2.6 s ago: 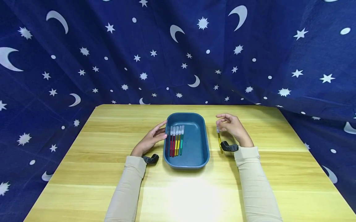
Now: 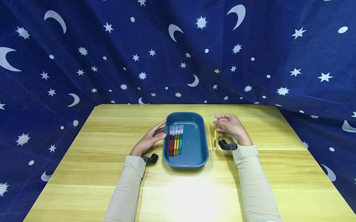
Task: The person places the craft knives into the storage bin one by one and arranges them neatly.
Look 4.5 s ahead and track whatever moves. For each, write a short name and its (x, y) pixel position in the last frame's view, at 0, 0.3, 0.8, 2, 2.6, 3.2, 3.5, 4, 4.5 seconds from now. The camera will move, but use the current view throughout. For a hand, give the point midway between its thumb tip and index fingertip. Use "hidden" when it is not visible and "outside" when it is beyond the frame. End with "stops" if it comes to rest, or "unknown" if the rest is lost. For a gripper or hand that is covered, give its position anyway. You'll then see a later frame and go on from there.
yellow craft knife with clear cap: (215, 131) (215, 128) (210, 128) (196, 134) (190, 136) (187, 136) (186, 138) (184, 140) (183, 140)
right hand: (220, 121) (220, 119) (215, 117) (199, 121) (193, 123) (189, 124) (188, 126) (188, 129) (187, 130)

